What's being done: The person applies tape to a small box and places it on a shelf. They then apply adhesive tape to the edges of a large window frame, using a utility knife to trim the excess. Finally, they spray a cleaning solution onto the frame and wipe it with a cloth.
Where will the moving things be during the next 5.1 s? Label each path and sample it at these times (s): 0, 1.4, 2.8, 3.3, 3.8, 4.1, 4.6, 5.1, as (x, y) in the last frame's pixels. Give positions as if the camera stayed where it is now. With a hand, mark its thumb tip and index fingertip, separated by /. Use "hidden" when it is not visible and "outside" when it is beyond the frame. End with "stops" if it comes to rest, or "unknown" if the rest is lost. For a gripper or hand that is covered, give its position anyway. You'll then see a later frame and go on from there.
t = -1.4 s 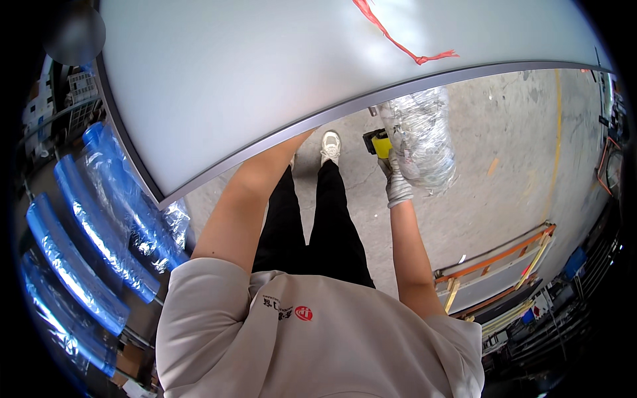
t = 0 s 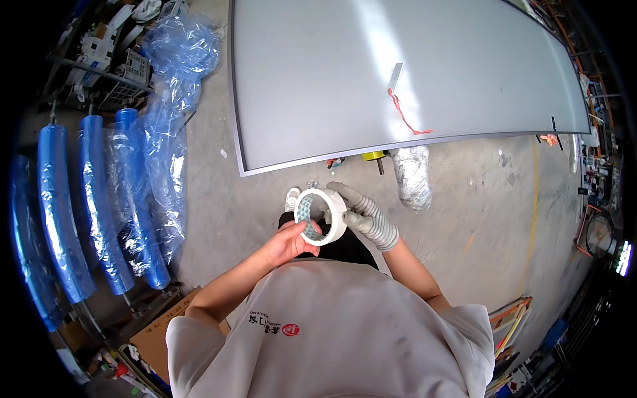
white tape roll: (320, 216) (197, 155) (221, 150) (211, 153) (201, 156) (185, 158) (213, 128) (210, 153)
short tape strip: hidden hidden hidden hidden hidden hidden (194, 175) (228, 172)
left hand: (301, 220)/(318, 229) (195, 177)/(207, 160) (214, 150)/(228, 155) (211, 155)/(218, 155) (200, 159)/(207, 158) (187, 166)/(190, 163) (211, 138)/(226, 134) (221, 163)/(220, 162)
right hand: (346, 217)/(332, 186) (219, 184)/(236, 179) (222, 173)/(242, 172) (211, 168)/(218, 171) (197, 172)/(204, 176) (184, 175)/(184, 174) (189, 183)/(191, 183) (220, 178)/(249, 185)

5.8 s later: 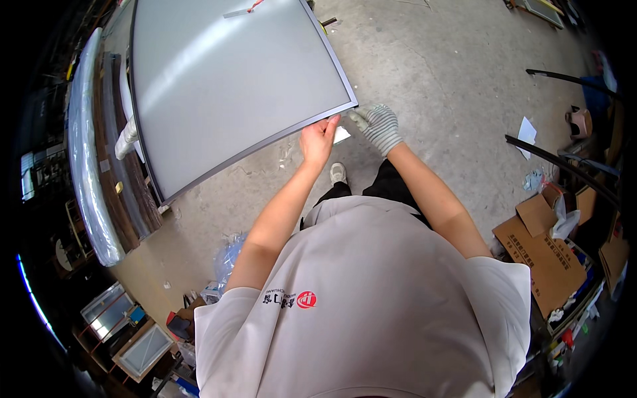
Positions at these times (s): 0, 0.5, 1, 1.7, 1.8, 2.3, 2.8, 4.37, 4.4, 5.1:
white tape roll: (339, 134) (315, 164) (324, 160) (321, 133) (321, 133) (327, 143) (334, 156) (339, 134) (340, 134) (304, 161)
left hand: (338, 118)/(328, 136) (307, 141)/(311, 150) (331, 172)/(325, 142) (329, 126)/(328, 128) (328, 124)/(326, 127) (333, 134)/(330, 134) (338, 148)/(338, 149) (338, 118)/(335, 132) (338, 117)/(335, 132) (290, 139)/(300, 148)
right hand: (351, 115)/(355, 113) (344, 127)/(345, 121) (336, 153)/(340, 145) (357, 111)/(358, 109) (357, 111)/(358, 108) (358, 119)/(364, 105) (349, 153)/(353, 148) (355, 113)/(360, 112) (355, 113)/(361, 112) (344, 126)/(346, 119)

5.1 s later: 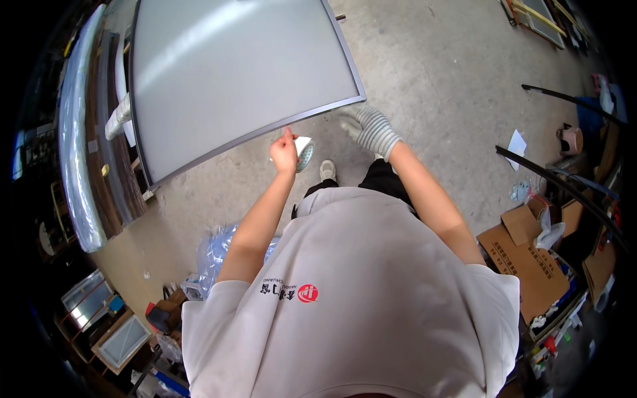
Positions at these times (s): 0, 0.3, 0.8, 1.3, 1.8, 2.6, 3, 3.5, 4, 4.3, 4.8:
white tape roll: (302, 153) (290, 168) (252, 188) (211, 214) (190, 208) (165, 202) (166, 215) (161, 224) (167, 219) (175, 223) (180, 196)
short tape strip: hidden hidden hidden hidden hidden hidden hidden hidden (162, 213) (172, 205) (177, 182)
left hand: (290, 129)/(299, 139) (279, 154)/(284, 152) (266, 198)/(246, 171) (218, 219)/(204, 198) (164, 192)/(166, 190) (166, 200)/(169, 199) (164, 213)/(167, 210) (160, 220)/(163, 220) (169, 215)/(166, 199) (172, 209)/(178, 211) (175, 185)/(178, 191)
right hand: (348, 120)/(350, 114) (355, 115)/(353, 113) (265, 181)/(265, 172) (219, 192)/(221, 188) (177, 182)/(182, 179) (176, 193)/(180, 182) (168, 212)/(169, 206) (162, 225)/(157, 222) (166, 212)/(162, 209) (172, 206)/(168, 190) (177, 185)/(185, 180)

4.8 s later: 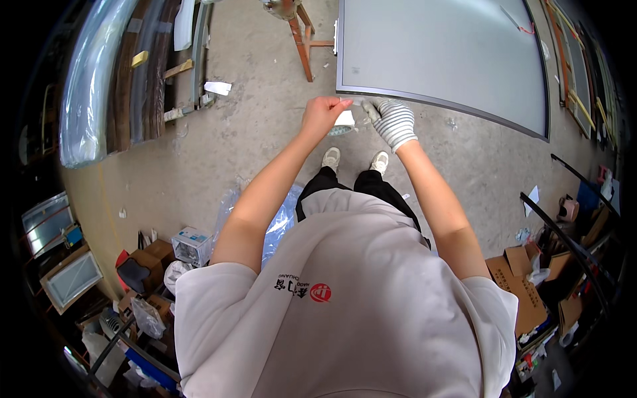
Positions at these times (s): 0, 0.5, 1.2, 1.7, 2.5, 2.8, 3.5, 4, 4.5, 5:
white tape roll: (341, 122) (346, 116) (333, 129) (308, 107) (326, 117) (346, 132) (316, 121) (338, 157) (339, 117) (345, 111)
short tape strip: hidden hidden hidden hidden hidden hidden (362, 128) (362, 136) (354, 102) (358, 97)
left hand: (349, 104)/(338, 114) (347, 97)/(336, 102) (334, 143)/(337, 117) (336, 117)/(332, 100) (338, 114)/(336, 112) (348, 127)/(348, 124) (323, 120)/(322, 115) (357, 138)/(354, 145) (345, 104)/(342, 111) (348, 98)/(343, 105)
right hand: (365, 106)/(371, 107) (365, 101)/(373, 101) (361, 122)/(361, 112) (362, 112)/(368, 113) (368, 117)/(384, 107) (359, 128)/(362, 121) (366, 143)/(364, 137) (368, 134)/(383, 99) (362, 106)/(366, 104) (367, 102)/(370, 100)

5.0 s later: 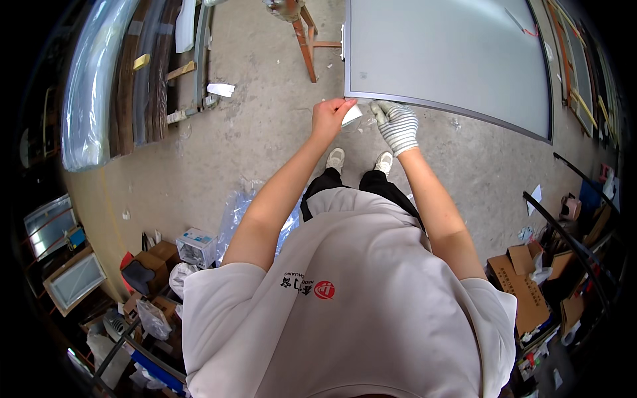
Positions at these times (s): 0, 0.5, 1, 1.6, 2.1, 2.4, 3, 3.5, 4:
white tape roll: (350, 115) (351, 116) (352, 123) (350, 117) (350, 117) (352, 125) (351, 115) (342, 117) (308, 136)
left hand: (354, 103)/(349, 109) (353, 103)/(351, 112) (353, 113)/(347, 120) (352, 106)/(347, 110) (353, 106)/(347, 110) (352, 116)/(347, 119) (352, 105)/(347, 108) (346, 102)/(334, 103) (304, 118)/(307, 123)

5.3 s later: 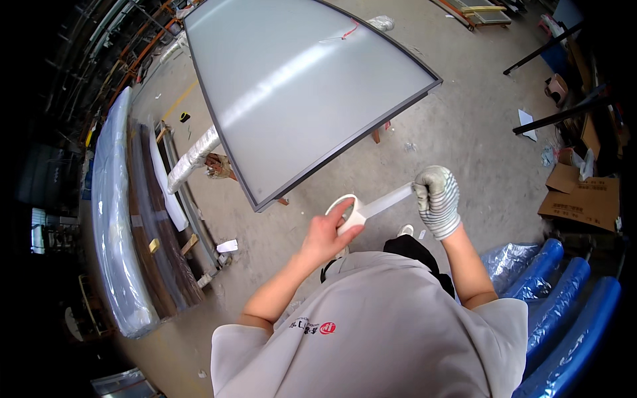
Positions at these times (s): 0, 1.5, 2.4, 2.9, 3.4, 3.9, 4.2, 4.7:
white tape roll: (344, 215) (551, 132) (602, 171) hidden hidden hidden hidden hidden
long white tape strip: hidden hidden (614, 205) (622, 205) hidden (616, 154) stops
left hand: (360, 230)/(351, 200) (554, 137)/(553, 139) (600, 172)/(604, 172) unknown
right hand: (417, 184)/(422, 188) (559, 139)/(560, 142) (613, 204)/(615, 208) (623, 209)/(624, 217) unknown

